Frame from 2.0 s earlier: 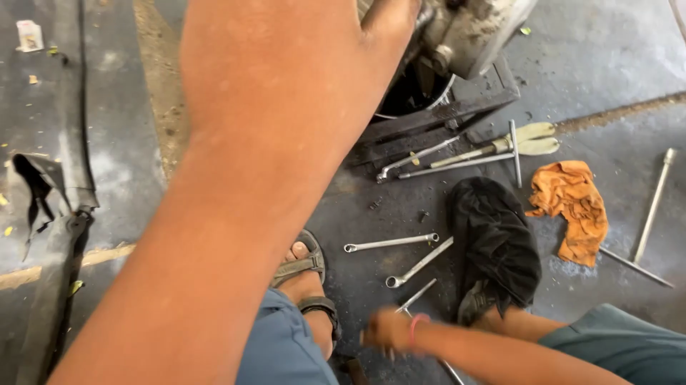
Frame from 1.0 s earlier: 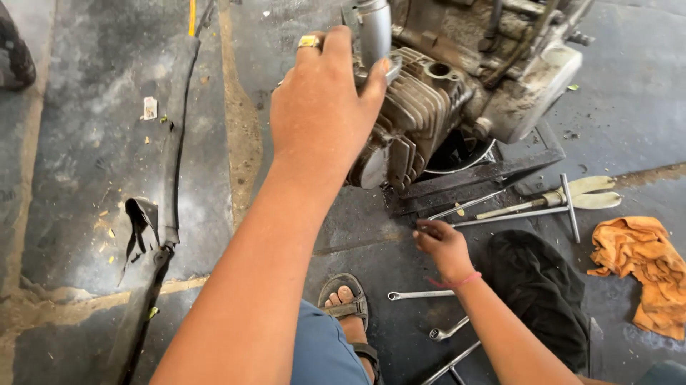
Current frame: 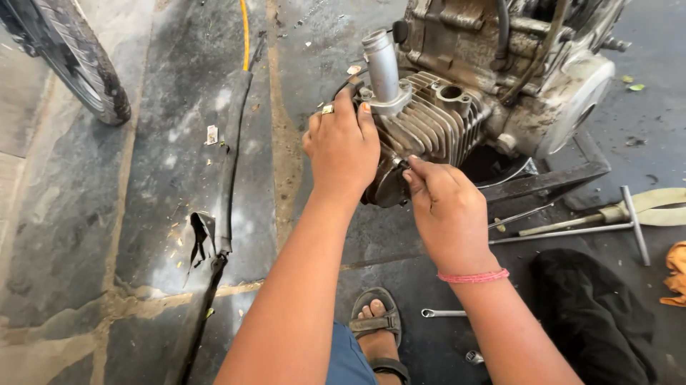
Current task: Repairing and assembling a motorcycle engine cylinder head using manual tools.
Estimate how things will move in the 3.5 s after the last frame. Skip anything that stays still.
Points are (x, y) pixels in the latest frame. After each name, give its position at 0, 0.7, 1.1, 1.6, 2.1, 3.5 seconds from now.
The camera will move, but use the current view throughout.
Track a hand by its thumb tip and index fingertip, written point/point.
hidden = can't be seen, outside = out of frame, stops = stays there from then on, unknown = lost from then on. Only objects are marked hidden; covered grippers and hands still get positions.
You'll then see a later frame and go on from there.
left hand: (366, 111)/(346, 91) (363, 111)/(345, 91) (361, 109)/(344, 89) (354, 110)/(335, 90) (351, 114)/(335, 92) (349, 96)/(338, 98)
right hand: (410, 174)/(414, 161) (399, 171)/(412, 170) (401, 160)/(424, 180) (394, 173)/(410, 164) (427, 224)/(443, 218) outside

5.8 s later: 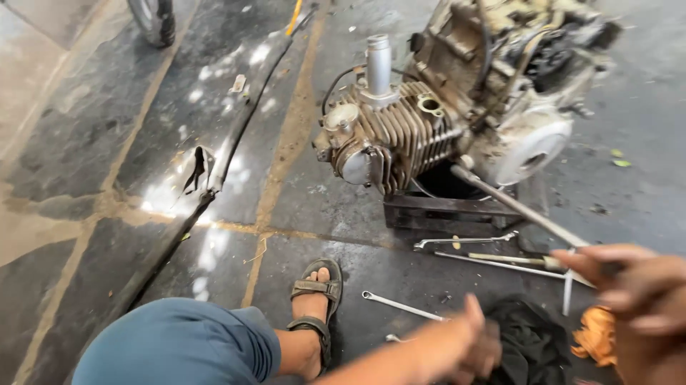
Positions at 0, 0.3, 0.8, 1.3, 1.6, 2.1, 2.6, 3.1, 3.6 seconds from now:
long T-handle socket wrench: (547, 225) (455, 319) (455, 285) (458, 257) (452, 259) (453, 249) (457, 268) (442, 251) (444, 249)
left hand: (480, 288)/(503, 329) (430, 214)/(448, 214) (422, 215)/(436, 201) (444, 212)/(453, 204) (454, 232)/(465, 229) (432, 231)/(448, 223) (429, 227)/(442, 217) (425, 229)/(437, 216) (429, 238)/(444, 225)
right hand: (638, 327)/(633, 312) outside/(455, 376) outside/(507, 334) (500, 329)/(481, 259) (497, 354)/(486, 291) (513, 334)/(506, 281) (507, 361)/(508, 314) (509, 359)/(493, 310) (536, 382)/(485, 315)

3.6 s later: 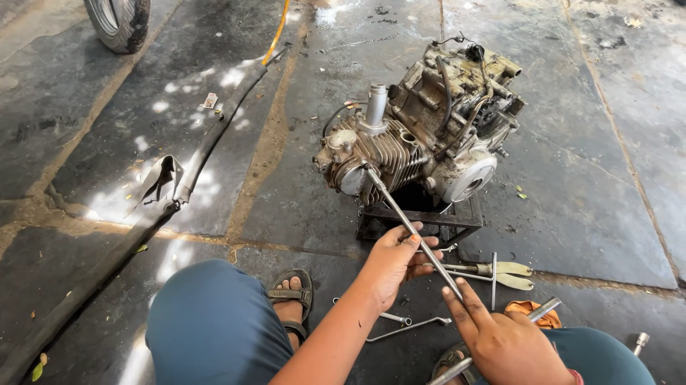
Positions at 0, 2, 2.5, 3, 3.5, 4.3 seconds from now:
long T-handle socket wrench: (421, 244) (437, 246) (431, 249) (430, 240) (426, 236) (430, 251)
left hand: (414, 234)/(421, 226) (432, 236)/(439, 237) (431, 236)/(438, 241) (426, 229)/(435, 236) stops
right hand: (483, 337)/(450, 292) (495, 344)/(482, 352) (486, 337)/(498, 326) (506, 322)/(484, 335) (518, 323)/(503, 328) (483, 346)/(512, 316)

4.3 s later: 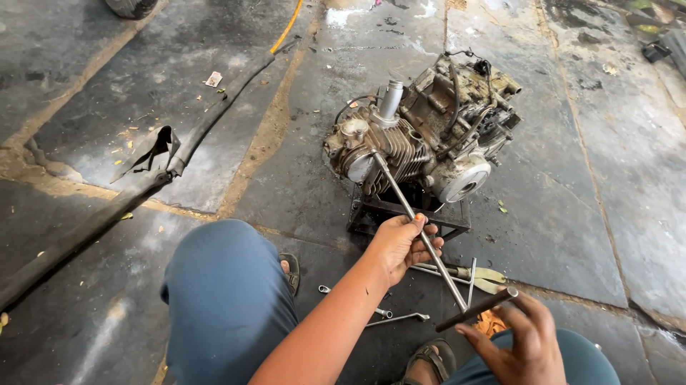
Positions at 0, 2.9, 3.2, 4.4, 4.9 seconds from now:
long T-handle socket wrench: (424, 237) hidden (420, 238) (413, 250) (423, 235)

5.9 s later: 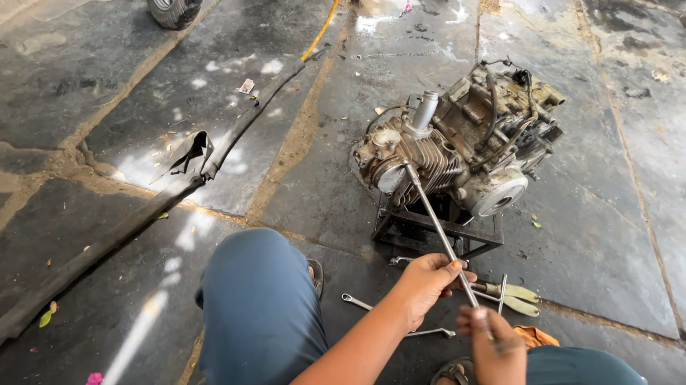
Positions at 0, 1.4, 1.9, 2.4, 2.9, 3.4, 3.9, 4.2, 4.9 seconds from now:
left hand: (460, 263)/(464, 270) (461, 256)/(467, 257) (460, 255)/(465, 255) (458, 252)/(463, 255) (455, 251)/(461, 254) (452, 253)/(457, 253) (453, 258)/(457, 257) (454, 256)/(462, 251) (462, 251)/(471, 255)

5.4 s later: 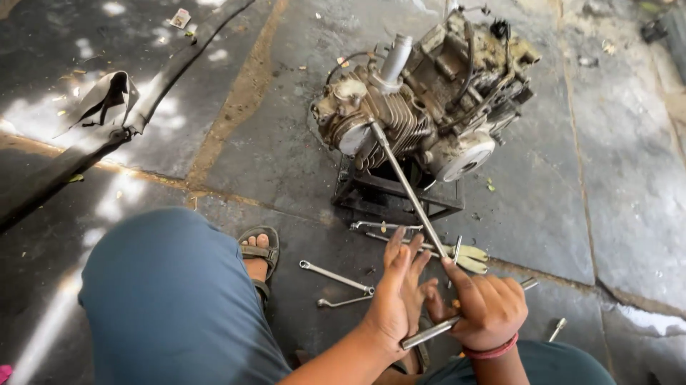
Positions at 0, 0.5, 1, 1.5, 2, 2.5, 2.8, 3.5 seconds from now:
long T-handle socket wrench: (427, 225) (428, 223) (433, 232) (430, 233) (432, 231) (478, 309) (497, 322) (483, 320)
left hand: (403, 249)/(405, 232) (391, 243)/(409, 231) (397, 246)/(414, 238) (407, 251)/(414, 244) (409, 245)/(435, 252) (406, 256)/(411, 259) (364, 262)/(359, 268) (375, 276)/(369, 269)
right hand: (426, 286)/(444, 259) (447, 279)/(451, 259) (450, 286)/(452, 267) (453, 291)/(454, 269) (461, 286)/(461, 265) (534, 307)/(536, 286) (527, 289)/(528, 282) (515, 313)/(519, 307)

